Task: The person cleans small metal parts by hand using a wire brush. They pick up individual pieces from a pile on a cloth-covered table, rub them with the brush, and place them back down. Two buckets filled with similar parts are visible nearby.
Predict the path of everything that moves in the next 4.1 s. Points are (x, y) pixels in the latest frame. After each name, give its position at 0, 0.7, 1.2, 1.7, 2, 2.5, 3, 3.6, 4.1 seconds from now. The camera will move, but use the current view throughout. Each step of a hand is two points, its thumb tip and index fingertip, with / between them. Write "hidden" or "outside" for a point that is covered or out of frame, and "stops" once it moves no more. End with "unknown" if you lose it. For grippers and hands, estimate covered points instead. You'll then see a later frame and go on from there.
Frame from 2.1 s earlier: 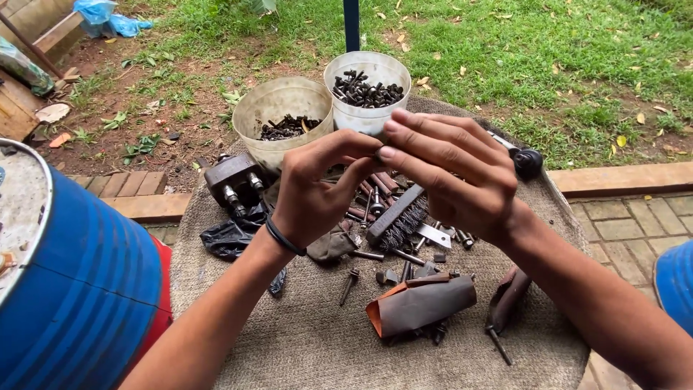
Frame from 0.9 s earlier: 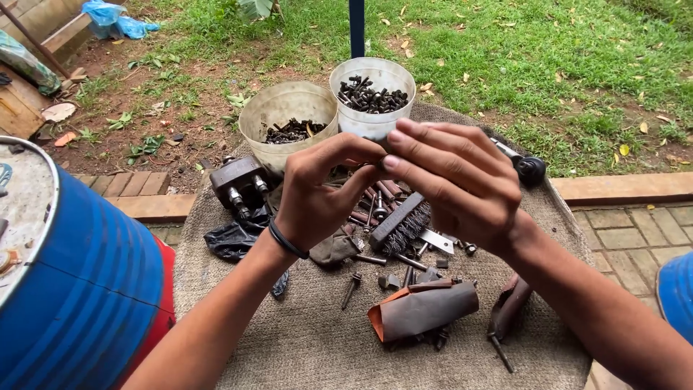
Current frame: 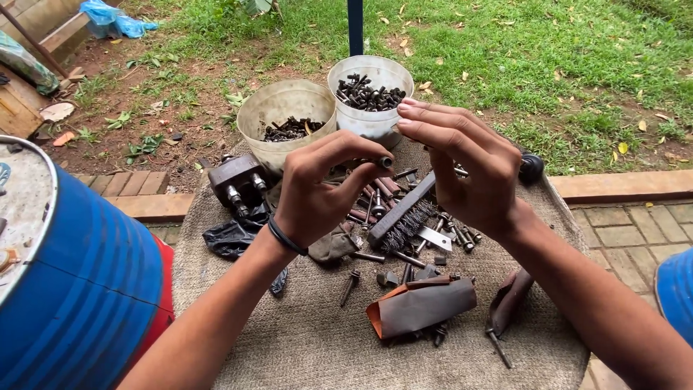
long dark metal bolt: (370, 161) (367, 159) (365, 151) (363, 156) (356, 147) (359, 137) stops
small piece of sandpaper: hidden (408, 145) (412, 144) (403, 152) (404, 157) hidden hidden (393, 160) (402, 151)
left hand: (390, 167)/(386, 158) (393, 168)/(384, 153) (383, 154)/(381, 148) (389, 164)/(384, 148) (381, 164)/(371, 144) (379, 151)/(371, 103) (377, 150)/(370, 103) (373, 150)/(373, 108) (372, 149)/(374, 107)
right hand: (426, 143)/(402, 128) (409, 145)/(399, 138) (404, 150)/(404, 141) (394, 160)/(395, 149) (396, 163)/(397, 153) (402, 157)/(403, 152) (399, 172)/(391, 172) (396, 177)/(386, 176) (405, 160)/(395, 164)

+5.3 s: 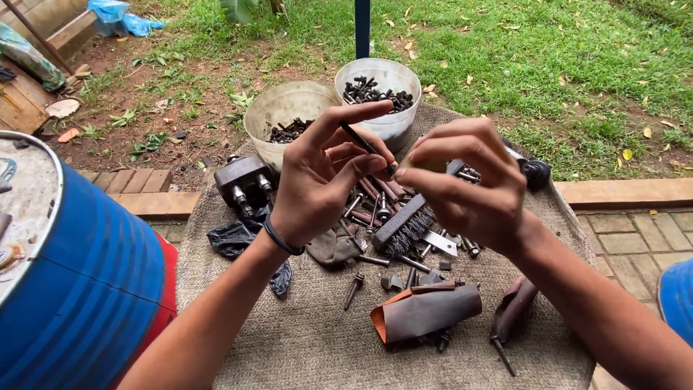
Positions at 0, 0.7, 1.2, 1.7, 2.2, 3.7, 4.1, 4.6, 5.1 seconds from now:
small piece of sandpaper: (409, 160) (410, 160) (400, 176) (402, 172) (406, 166) (400, 176) (410, 162) (401, 176) (410, 167)
left hand: (385, 158)/(384, 104) (382, 157)/(379, 87) (384, 157)/(378, 88) (383, 156)/(382, 92) stops
right hand: (412, 171)/(401, 177) (412, 173)/(403, 177) (400, 192)/(391, 191) (407, 180)/(397, 184) (412, 173)/(401, 176) (403, 193)/(393, 191) (411, 168)/(404, 173) (406, 198)/(389, 193) (409, 179)/(399, 181)

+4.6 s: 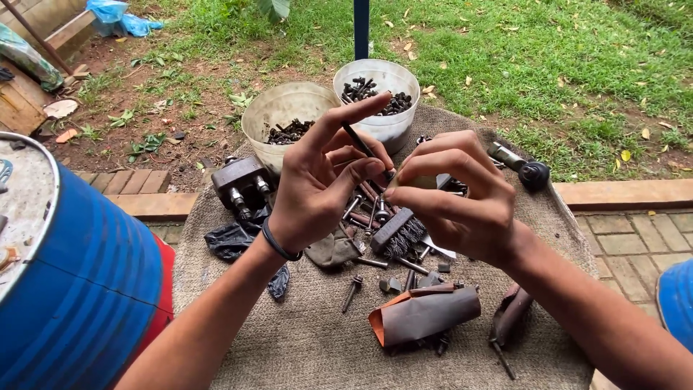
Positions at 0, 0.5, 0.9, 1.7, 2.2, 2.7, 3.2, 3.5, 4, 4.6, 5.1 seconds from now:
small piece of sandpaper: (400, 179) (409, 170) (402, 177) (410, 164) (417, 159) (408, 169) (404, 169) (403, 166) (410, 172) (413, 179) (412, 172)
left hand: (384, 160)/(380, 96) (385, 162)/(381, 96) (385, 162)/(381, 98) (386, 160)/(382, 97) (385, 160)/(375, 93) (388, 165)/(381, 109) (384, 163)/(380, 115) (381, 160)/(374, 105) (383, 161)/(372, 106) (383, 161)/(369, 117) (387, 165)/(373, 122)
right hand: (404, 201)/(388, 195) (407, 181)/(398, 183) (401, 198)/(392, 193) (414, 174)/(402, 180) (421, 166)/(410, 173) (408, 185)/(398, 182) (413, 183)/(393, 182) (408, 179)/(391, 182) (414, 187)/(392, 187) (409, 194)/(394, 195) (417, 187)/(400, 186)

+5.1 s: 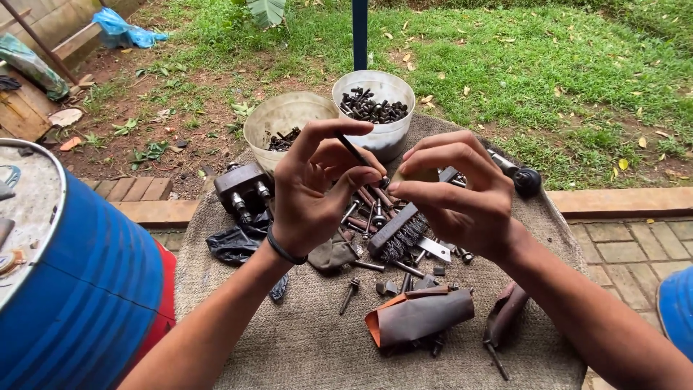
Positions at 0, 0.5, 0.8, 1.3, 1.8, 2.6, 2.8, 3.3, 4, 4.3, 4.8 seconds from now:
right hand: (408, 190)/(391, 189) (400, 197)/(388, 195) (399, 194)/(390, 193) (408, 175)/(401, 174) (403, 175)/(401, 175) (401, 184)/(390, 185) (402, 182)/(391, 183) (402, 184)/(391, 183) (399, 184)/(391, 187) stops

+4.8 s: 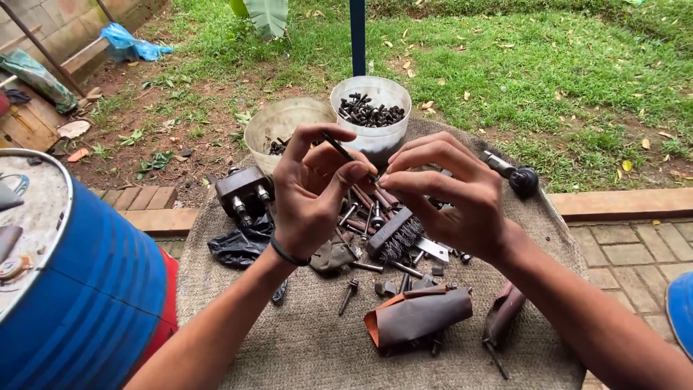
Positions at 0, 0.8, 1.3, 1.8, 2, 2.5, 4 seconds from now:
right hand: (388, 185)/(383, 184) (392, 194)/(379, 193) (397, 189)/(381, 189) (394, 201)/(375, 197) (395, 187)/(382, 184) (392, 190)/(379, 185) (392, 191)/(380, 190)

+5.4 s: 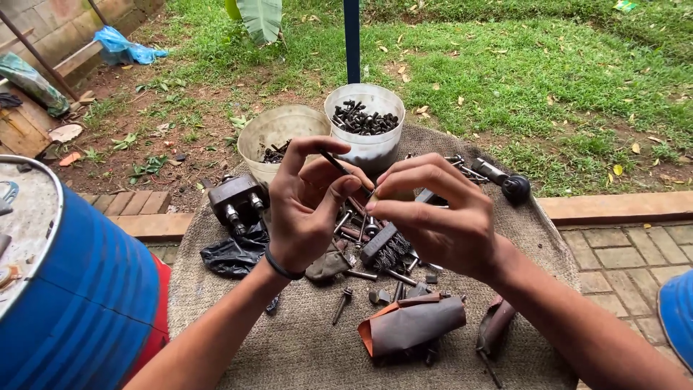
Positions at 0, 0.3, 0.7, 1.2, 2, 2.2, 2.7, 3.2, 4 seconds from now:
small piece of sandpaper: (387, 196) (394, 171) (388, 185) (386, 187) (390, 200) (389, 194) stops
left hand: (357, 178)/(343, 151) (356, 175)/(338, 155) (354, 174)/(335, 155) (359, 178)/(341, 159) (363, 182)/(342, 164) (362, 183)/(345, 166) (357, 180)/(336, 162) (357, 176)/(335, 160) (359, 181)/(340, 164)
right hand: (382, 212)/(369, 209) (396, 181)/(386, 181) (389, 200)/(378, 196) (393, 204)/(374, 200) (385, 216)/(369, 212) (390, 213)/(371, 208) stops

